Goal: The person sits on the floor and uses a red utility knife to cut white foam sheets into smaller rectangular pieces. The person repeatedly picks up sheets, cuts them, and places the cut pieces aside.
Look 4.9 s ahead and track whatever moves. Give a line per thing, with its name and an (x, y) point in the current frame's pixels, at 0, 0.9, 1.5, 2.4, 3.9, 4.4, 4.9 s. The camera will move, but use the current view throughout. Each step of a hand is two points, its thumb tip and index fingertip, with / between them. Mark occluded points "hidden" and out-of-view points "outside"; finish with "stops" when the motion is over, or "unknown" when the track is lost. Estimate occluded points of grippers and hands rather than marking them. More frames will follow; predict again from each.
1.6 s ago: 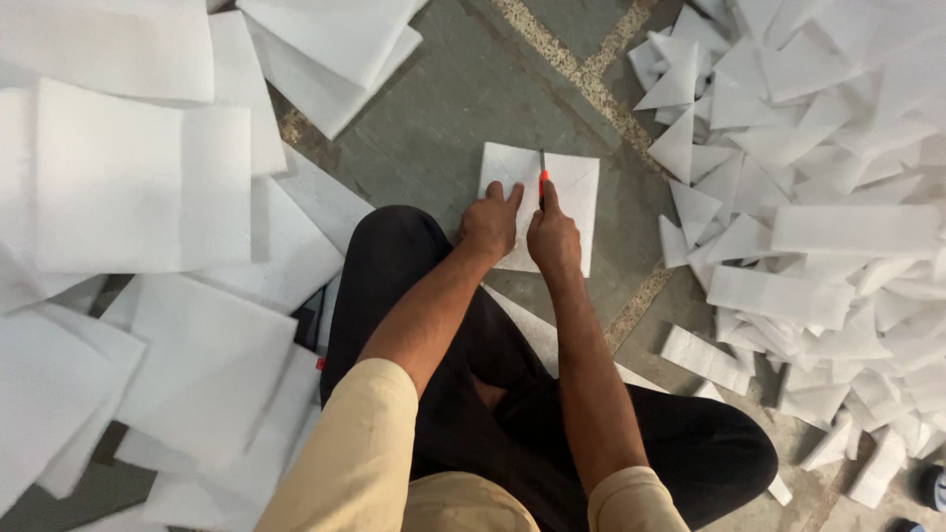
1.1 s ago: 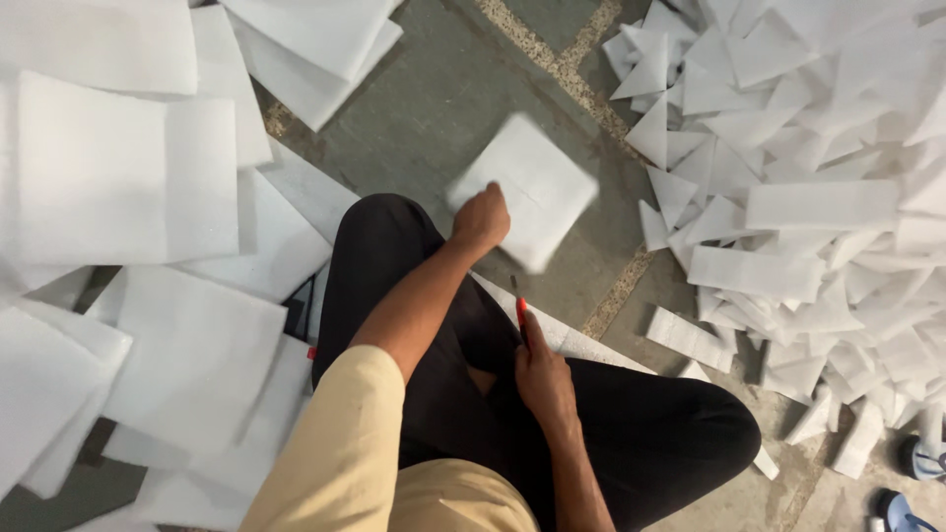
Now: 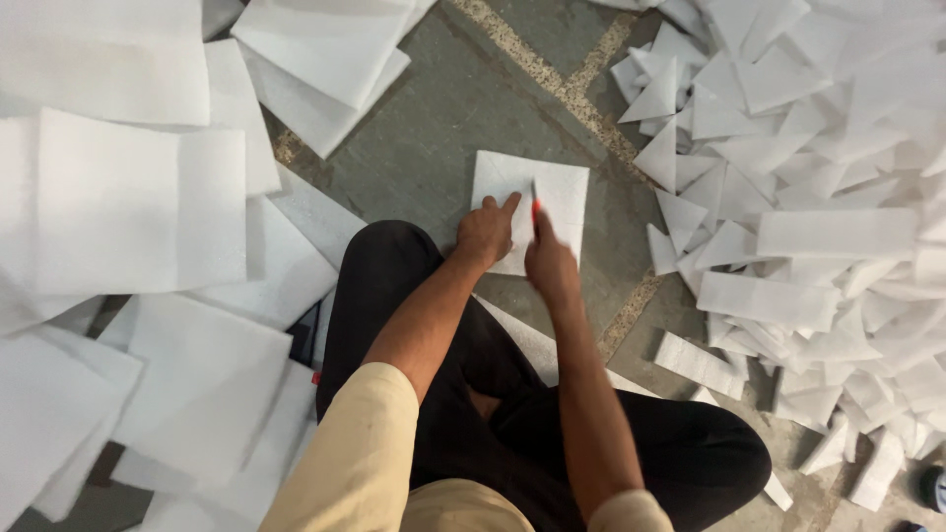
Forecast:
red utility knife: (535, 211) (603, 261) (583, 269) (637, 292) (592, 272) (587, 263) (629, 277)
white foam sheet: (529, 214) (543, 259) (543, 268) (524, 247) hidden hidden hidden
white foam sheet: (140, 207) (140, 207) (140, 207) (140, 207) (128, 197) (154, 185) (517, 199)
left hand: (507, 240)/(516, 191) (528, 244)/(511, 202) (542, 248)/(541, 226) (534, 239)/(518, 210) (275, 179)/(200, 123) (251, 197)/(202, 151) (487, 256)/(499, 219)
right hand: (538, 241)/(541, 210) (578, 270)/(571, 273) (550, 283)/(544, 274) (600, 294)/(611, 306) (576, 278)/(567, 281) (571, 272)/(564, 274) (611, 280)/(600, 277)

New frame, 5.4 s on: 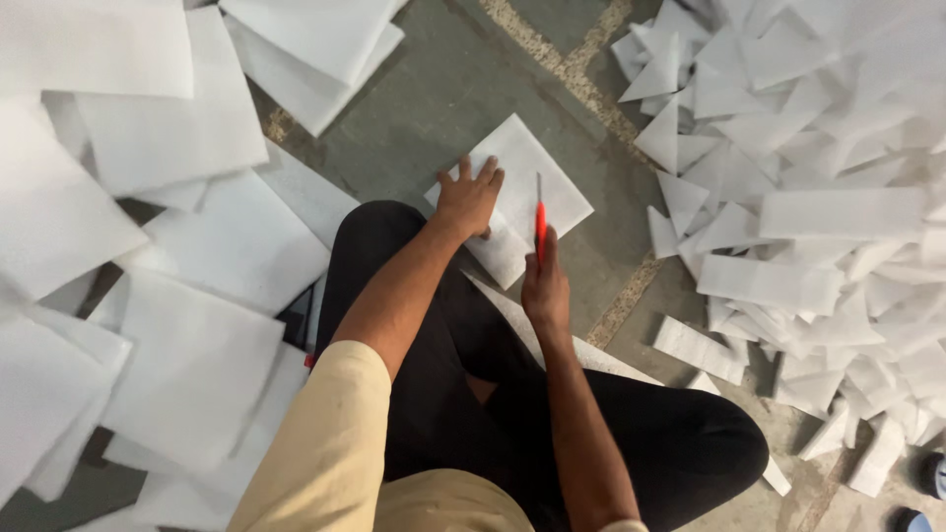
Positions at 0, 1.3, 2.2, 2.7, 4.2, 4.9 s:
red utility knife: (541, 228) (520, 319) (526, 130) (525, 288) (522, 310) (530, 215)
white foam sheet: (510, 199) (526, 189) (523, 186) (521, 189) stops
left hand: (485, 236)/(498, 166) (503, 227)/(492, 174) (500, 235)/(502, 165) (501, 238)/(500, 168) (498, 238)/(499, 175) (500, 226)/(508, 173)
right hand: (532, 256)/(555, 226) (525, 355)/(530, 317) (523, 155)/(531, 118) (528, 324)/(534, 289) (526, 342)/(531, 307) (524, 246)/(540, 210)

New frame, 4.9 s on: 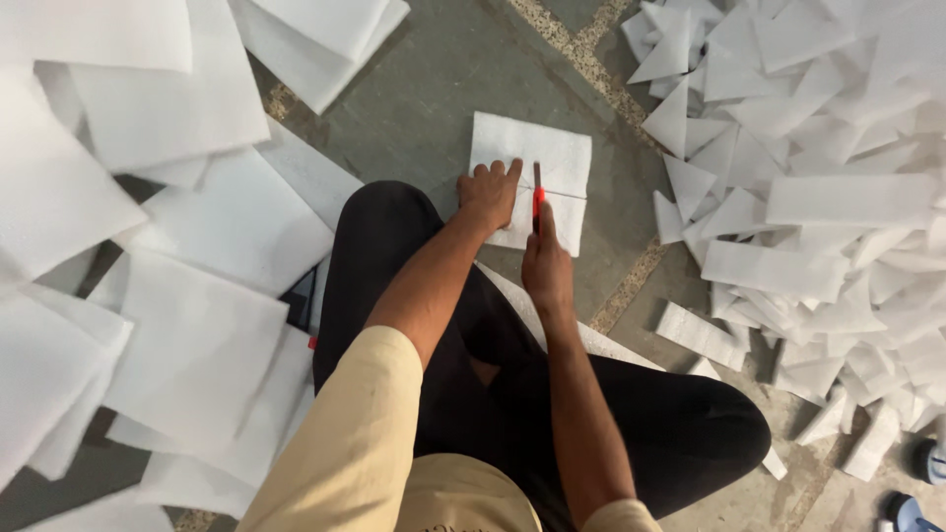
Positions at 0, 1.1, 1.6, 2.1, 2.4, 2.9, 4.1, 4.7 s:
red utility knife: (538, 204) (569, 269) (615, 245) (589, 234) (597, 236) (566, 263) (620, 274) hidden
white foam sheet: (529, 182) (541, 192) (545, 231) (549, 225) (559, 226) (541, 242) (575, 328) (695, 387)
left hand: (507, 214)/(517, 160) (508, 217)/(528, 177) (515, 206)/(494, 169) (554, 223)/(554, 202) (548, 216)/(553, 192) (546, 229)/(543, 189) (576, 327)/(580, 263) (745, 387)/(820, 364)
right hand: (531, 235)/(548, 198) (563, 298)/(571, 283) (587, 252)/(584, 260) (571, 246)/(565, 227) (566, 246)/(559, 237) (547, 271)/(570, 260) (608, 284)/(608, 280) (619, 283)/(611, 267)

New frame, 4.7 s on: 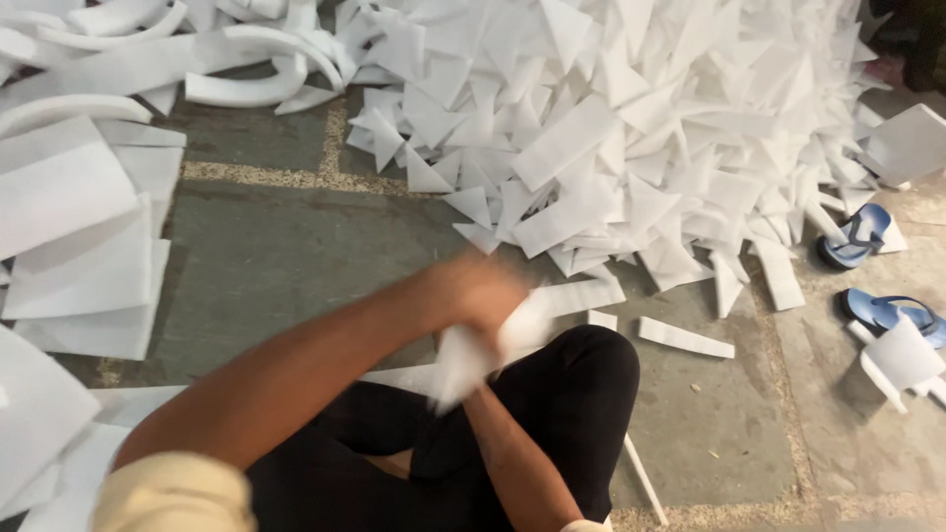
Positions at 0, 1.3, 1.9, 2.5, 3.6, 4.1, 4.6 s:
red utility knife: hidden (389, 299) (324, 288) (417, 292) (330, 274) (325, 273) (268, 262)
white foam sheet: (33, 406) outside outside (244, 330) (242, 310) stops
left hand: (509, 324)/(545, 265) outside outside (279, 324)/(269, 331) (303, 352)/(288, 297) (300, 335)/(280, 291) (310, 350)/(274, 287)
right hand: (435, 307)/(433, 298) (379, 314)/(386, 314) (314, 315)/(319, 298) (396, 314)/(401, 300) (332, 300)/(334, 274) (329, 294)/(330, 265) (293, 290)/(269, 257)

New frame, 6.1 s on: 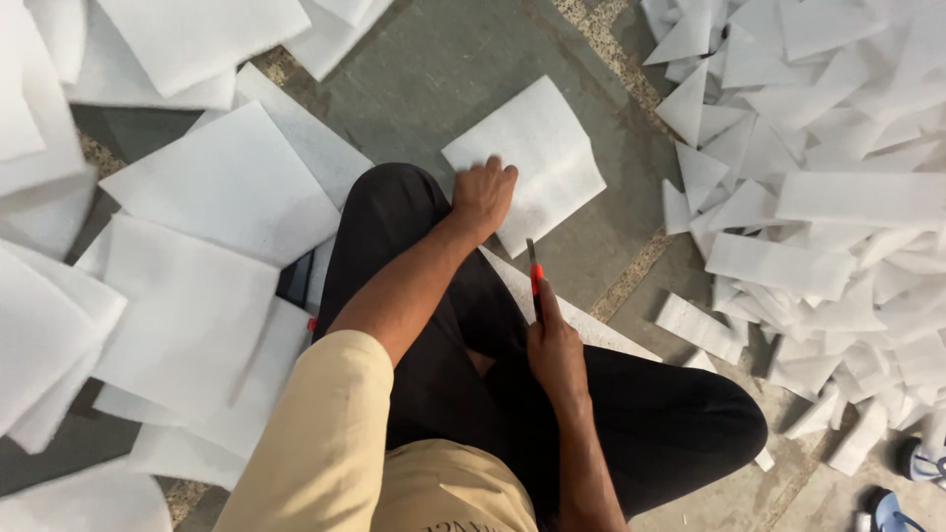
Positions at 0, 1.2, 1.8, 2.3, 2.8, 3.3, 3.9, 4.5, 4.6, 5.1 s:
red utility knife: (537, 281) (538, 166) (540, 230) (547, 135) (533, 247) (536, 275) (548, 228) (559, 137) (557, 134) (536, 280)
white foam sheet: (526, 166) (531, 166) (538, 166) (540, 165) (537, 164) (541, 172) (546, 166) stops
left hand: (507, 189)/(501, 180) (504, 215)/(519, 143) (514, 212)/(518, 151) (499, 199)/(518, 146) (504, 193)/(519, 144) (513, 192)/(513, 175) (524, 206)/(540, 143) (513, 192)/(536, 141) stops
right hand: (538, 326)/(547, 278) (540, 207)/(542, 160) (538, 275)/(552, 228) (543, 177)/(553, 131) (534, 294)/(540, 245) (532, 320)/(547, 273) (542, 271)/(562, 229) (551, 176)/(565, 134) (551, 172)/(564, 130) (534, 327)/(550, 283)

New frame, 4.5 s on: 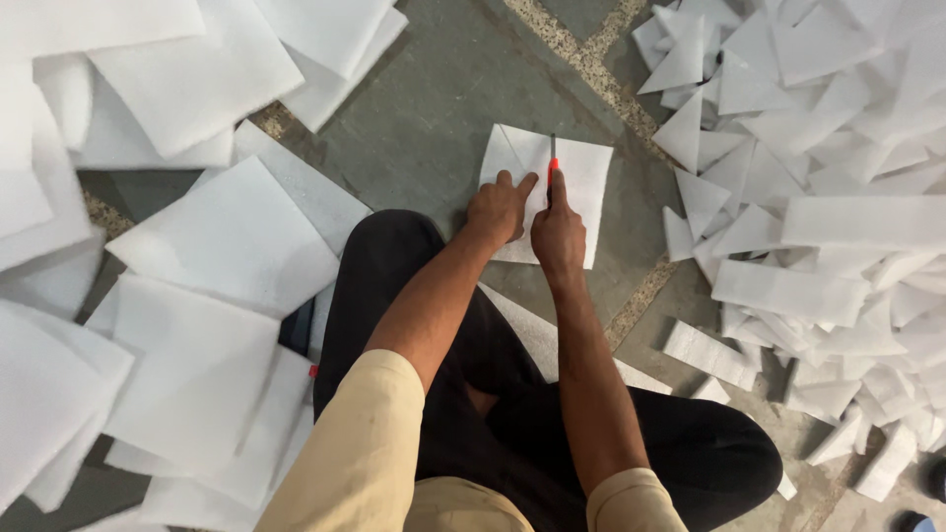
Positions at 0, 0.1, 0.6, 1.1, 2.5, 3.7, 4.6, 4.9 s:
red utility knife: (554, 170) (552, 167) (538, 314) (619, 262) (592, 272) (564, 312) (633, 299) (784, 354)
white foam sheet: (544, 197) (543, 198) (545, 195) (555, 243) (549, 266) (535, 322) (590, 341) (588, 374)
left hand: (511, 225)/(532, 174) (510, 224)/(532, 175) (514, 224)/(535, 177) (518, 243)/(509, 194) (548, 243)/(550, 216) (522, 344)/(538, 294) (593, 365)/(590, 302) (605, 397)/(599, 348)
right hand: (548, 209)/(560, 167) (548, 205)/(559, 163) (539, 362)/(553, 316) (591, 279)/(600, 275) (554, 283)/(552, 275) (534, 341)/(554, 300) (621, 306)/(618, 296) (769, 343)/(764, 326)

